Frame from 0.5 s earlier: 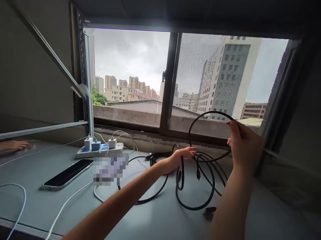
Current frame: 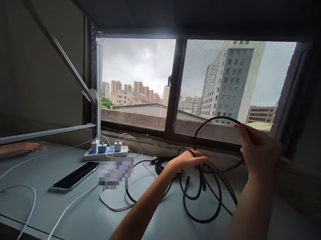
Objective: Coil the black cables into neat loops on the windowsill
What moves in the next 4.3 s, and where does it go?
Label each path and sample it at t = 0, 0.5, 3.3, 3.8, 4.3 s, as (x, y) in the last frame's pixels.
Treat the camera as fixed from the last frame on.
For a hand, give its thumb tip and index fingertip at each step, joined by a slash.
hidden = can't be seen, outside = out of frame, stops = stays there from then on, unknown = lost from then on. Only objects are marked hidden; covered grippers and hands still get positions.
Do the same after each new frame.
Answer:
round black HDMI cable: (183, 175) (180, 146) (159, 139) stops
flat black cable: (213, 163) (217, 169) (228, 161) (221, 164) (213, 178)
left hand: (208, 158)/(204, 165) (180, 122)/(181, 117) (148, 111)/(149, 112) (151, 112)/(152, 115) (152, 113)/(152, 116)
right hand: (238, 127)/(236, 125) (229, 142)/(226, 140) (235, 148)/(238, 147) (234, 154)/(238, 152) (220, 154)/(221, 154)

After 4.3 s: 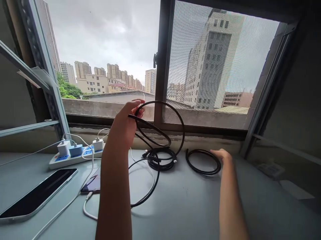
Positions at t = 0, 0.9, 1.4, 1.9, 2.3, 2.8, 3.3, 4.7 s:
round black HDMI cable: (155, 137) (182, 137) (182, 141) (189, 136) (213, 128) (218, 129) (219, 117) (182, 126)
left hand: (141, 101)/(141, 106) (147, 91)/(161, 103) (183, 113)/(173, 106) unknown
right hand: (209, 140)/(210, 140) (212, 103)/(201, 113) (170, 138)/(168, 125) (196, 115)/(198, 119) (243, 109)/(242, 100) (253, 114)/(259, 106) (242, 113)/(245, 106) (175, 123)/(174, 119)

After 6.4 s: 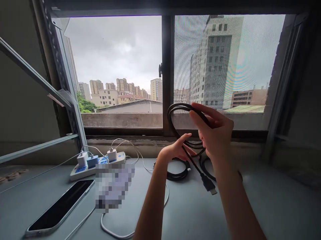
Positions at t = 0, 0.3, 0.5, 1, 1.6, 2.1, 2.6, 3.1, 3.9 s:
round black HDMI cable: (190, 128) (189, 119) (190, 119) (187, 128) (191, 133) (189, 136) (185, 136) (176, 131) (176, 142)
left hand: (191, 136)/(196, 152) (188, 123)/(184, 123) (180, 118)/(177, 115) (181, 116)/(174, 122) (177, 113)/(170, 132) (178, 118)/(180, 129) unknown
right hand: (191, 114)/(192, 106) (203, 108)/(204, 102) (212, 103)/(205, 98) (199, 110)/(192, 105) (192, 116)/(192, 113) (191, 117)/(188, 116) (188, 115)/(192, 112) (185, 114)/(190, 125) (177, 124)/(177, 116)

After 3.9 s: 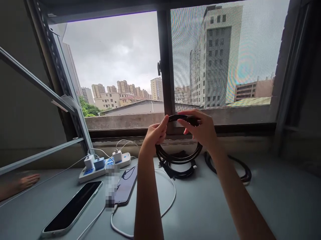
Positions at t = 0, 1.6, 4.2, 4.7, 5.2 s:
round black HDMI cable: (180, 140) (183, 162) (181, 154) stops
right hand: (179, 121)/(179, 113) (189, 155)/(191, 154) unknown

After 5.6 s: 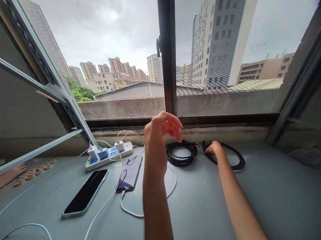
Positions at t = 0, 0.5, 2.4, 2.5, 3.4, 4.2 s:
flat black cable: (224, 155) (224, 153) (217, 142) hidden hidden hidden
left hand: (164, 112)/(177, 132) (134, 117)/(139, 130) (200, 122)/(199, 144) (210, 121)/(203, 147) (157, 107)/(158, 122) (183, 106)/(192, 115)
right hand: (204, 148)/(207, 149) (209, 137)/(210, 139) (203, 113)/(204, 103) (203, 113)/(203, 104) (234, 116)/(239, 87) (186, 148)/(182, 124)

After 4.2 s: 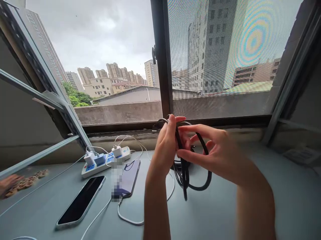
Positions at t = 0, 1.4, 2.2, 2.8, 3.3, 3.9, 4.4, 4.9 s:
flat black cable: (190, 157) (198, 133) (186, 135) (170, 134) (171, 131) (172, 134) (181, 140) (195, 146)
left hand: (177, 112)/(186, 120) (146, 112)/(150, 114) (129, 114)/(151, 108) (114, 118)/(145, 104) (77, 128)/(100, 103) (90, 123)/(115, 104) (133, 109)/(151, 116) (178, 116)/(178, 125)
right hand: (180, 152)/(177, 129) (253, 103)/(247, 105) (221, 109)/(212, 106) (201, 112)/(197, 110) (221, 111)/(221, 107) (216, 107)/(208, 107) (199, 114)/(189, 113) (185, 135)/(181, 121)

